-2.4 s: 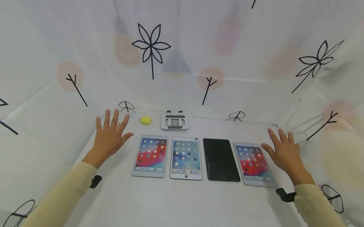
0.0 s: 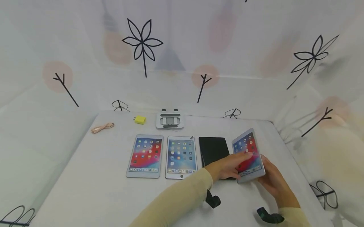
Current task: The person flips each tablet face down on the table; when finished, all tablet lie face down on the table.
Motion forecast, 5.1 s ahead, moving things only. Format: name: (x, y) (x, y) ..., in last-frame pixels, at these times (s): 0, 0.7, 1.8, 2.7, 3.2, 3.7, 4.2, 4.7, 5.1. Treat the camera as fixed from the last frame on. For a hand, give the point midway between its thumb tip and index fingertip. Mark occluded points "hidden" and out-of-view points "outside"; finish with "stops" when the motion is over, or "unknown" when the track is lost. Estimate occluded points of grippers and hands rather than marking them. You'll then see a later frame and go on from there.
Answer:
left hand: (257, 156) (255, 155) (248, 166) (246, 165) (247, 164) (247, 165) (246, 166) (217, 154) (208, 152)
right hand: (263, 157) (257, 156) (272, 156) unknown

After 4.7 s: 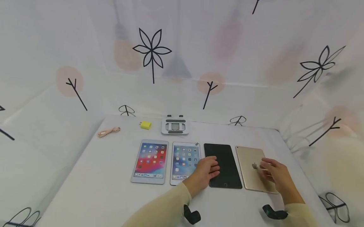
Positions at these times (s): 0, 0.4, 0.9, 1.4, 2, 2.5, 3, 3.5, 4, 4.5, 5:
gray tablet with black screen: (222, 165) (222, 165) (222, 165) (223, 165) (223, 161) (219, 158) (218, 157) (222, 156) (221, 158) (226, 160) (226, 163)
left hand: (223, 161) (213, 159) (216, 159) (216, 158) (216, 158) (222, 157) (226, 156) (223, 152) (218, 156) (217, 163) (219, 169)
right hand: (268, 161) (248, 157) (244, 160) (245, 161) (245, 159) (232, 158) (227, 159) (235, 155) (241, 154) (245, 154) (244, 157)

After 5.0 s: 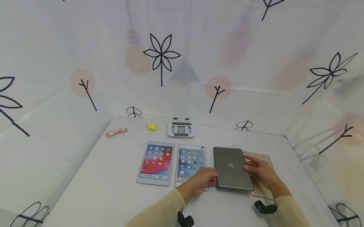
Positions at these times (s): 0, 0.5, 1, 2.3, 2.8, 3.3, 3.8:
left hand: (224, 173) (224, 172) (223, 171) (192, 163) (186, 166) stops
right hand: (250, 162) (250, 163) (248, 163) (240, 166) (221, 159) (215, 155) (214, 153)

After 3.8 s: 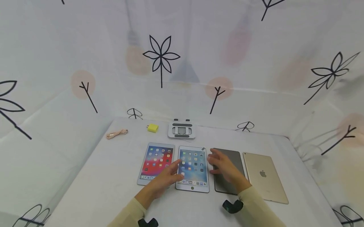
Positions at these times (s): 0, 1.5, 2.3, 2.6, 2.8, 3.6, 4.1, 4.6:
gold tablet with blue wallpaper: (192, 168) (188, 160) (186, 159) (191, 158) (194, 158) (195, 165) stops
left hand: (188, 169) (197, 165) (190, 161) (190, 162) (189, 162) (187, 176) stops
right hand: (215, 155) (199, 156) (193, 160) (204, 153) (211, 151) (211, 154) stops

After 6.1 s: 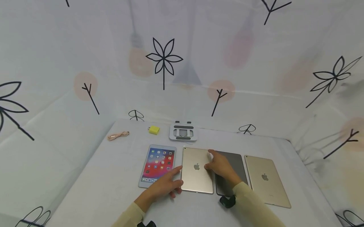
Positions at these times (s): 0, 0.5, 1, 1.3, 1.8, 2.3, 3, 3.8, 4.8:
gold tablet with red wallpaper: (158, 166) (158, 166) (158, 166) (158, 166) (158, 167) (158, 166) (158, 159) (155, 159) (159, 161)
left hand: (188, 176) (154, 165) (144, 169) (147, 168) (150, 169) (153, 168) (163, 167) (153, 163) (147, 169)
right hand: (212, 158) (197, 152) (185, 149) (179, 149) (177, 148) (182, 146) (174, 146) (170, 148) (180, 147)

